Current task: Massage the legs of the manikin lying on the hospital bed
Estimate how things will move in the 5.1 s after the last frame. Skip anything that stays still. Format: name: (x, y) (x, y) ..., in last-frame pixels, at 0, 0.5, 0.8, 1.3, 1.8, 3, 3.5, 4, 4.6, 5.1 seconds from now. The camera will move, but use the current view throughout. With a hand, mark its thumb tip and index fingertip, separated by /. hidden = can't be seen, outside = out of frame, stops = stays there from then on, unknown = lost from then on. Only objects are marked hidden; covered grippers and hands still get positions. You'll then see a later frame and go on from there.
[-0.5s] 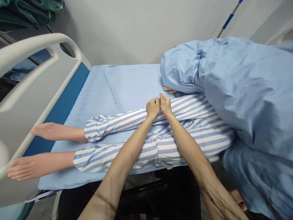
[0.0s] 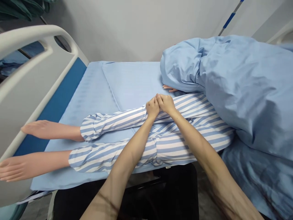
left hand: (156, 97)/(158, 105) (162, 93)/(162, 101) (161, 95)/(161, 103) (165, 97)/(164, 104) (169, 94)/(168, 101) (175, 91)/(173, 98) (174, 88)/(175, 95) (178, 94)/(178, 100) (150, 104)/(148, 111) (93, 117)/(95, 120)
right hand: (157, 95)/(159, 103) (165, 91)/(164, 101) (163, 92)/(162, 100) (170, 90)/(168, 100) (174, 88)/(169, 97) (176, 87)/(172, 89) (182, 87)/(175, 91) (186, 86)/(182, 90) (183, 91)/(181, 94) (176, 94)/(176, 98)

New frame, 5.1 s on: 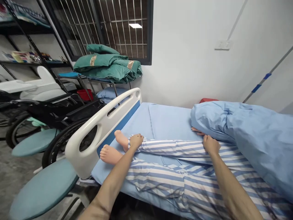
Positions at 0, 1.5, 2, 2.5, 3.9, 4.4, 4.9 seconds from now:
left hand: (142, 135)/(141, 138) (143, 133)/(145, 137) (146, 135)/(147, 138) (148, 133)/(149, 137) (156, 133)/(158, 137) (162, 131)/(162, 137) (163, 132)/(164, 137)
right hand: (206, 136)/(206, 139) (146, 132)/(146, 138) (147, 131)/(147, 137) (151, 133)/(152, 139) (158, 131)/(159, 136) (165, 130)/(165, 136) (164, 131)/(164, 137)

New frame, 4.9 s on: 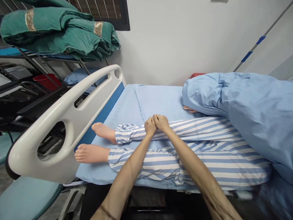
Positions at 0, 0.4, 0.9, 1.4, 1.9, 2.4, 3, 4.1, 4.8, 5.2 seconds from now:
left hand: (152, 117)/(155, 123) (157, 116)/(158, 122) (161, 118)/(161, 121) (168, 115)/(170, 120) (170, 117)/(170, 120) (176, 114)/(178, 119) (177, 116)/(178, 121) (190, 112)/(192, 117) (192, 113)/(193, 119) (195, 112)/(196, 118)
right hand: (154, 116)/(155, 122) (162, 114)/(162, 121) (162, 116)/(163, 120) (173, 111)/(172, 118) (170, 114)/(171, 119) (182, 109)/(181, 116) (184, 111)/(183, 118) (197, 109)/(194, 116) (196, 110)/(192, 116) (202, 109)/(195, 113)

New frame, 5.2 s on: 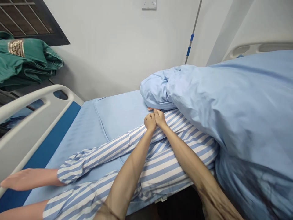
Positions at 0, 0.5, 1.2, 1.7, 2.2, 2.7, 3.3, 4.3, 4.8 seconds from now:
manikin's left leg in striped pajamas: (117, 188) (117, 188) (117, 188) (117, 188) (117, 188) (117, 188) (118, 193) (119, 196) (104, 201)
left hand: (152, 114)/(155, 118) (153, 114)/(155, 119) (157, 112)/(159, 116) (160, 110)/(163, 114) (162, 111)/(165, 114) (161, 114)/(163, 118) (80, 190)/(77, 198) outside outside
right hand: (155, 109)/(152, 115) (155, 109)/(152, 112) (159, 107)/(159, 112) (163, 105)/(162, 111) (164, 103)/(165, 107) (164, 107)/(164, 111) (153, 122)/(155, 127) outside/(69, 202) outside/(35, 210)

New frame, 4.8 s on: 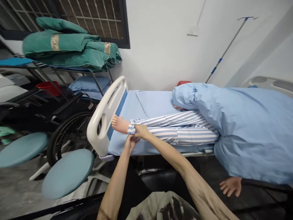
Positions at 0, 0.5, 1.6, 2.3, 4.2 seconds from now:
manikin's left leg in striped pajamas: (161, 134) (158, 141) stops
right hand: (133, 136)/(135, 128) (134, 146)/(135, 137) (145, 136)/(146, 136) (144, 131)/(143, 135) (149, 128)/(147, 133)

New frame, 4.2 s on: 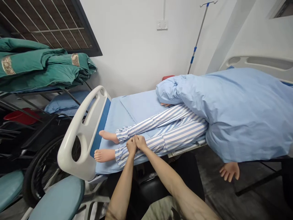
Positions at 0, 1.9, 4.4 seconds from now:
left hand: (134, 136)/(136, 141) (137, 134)/(140, 138) (145, 131)/(148, 135)

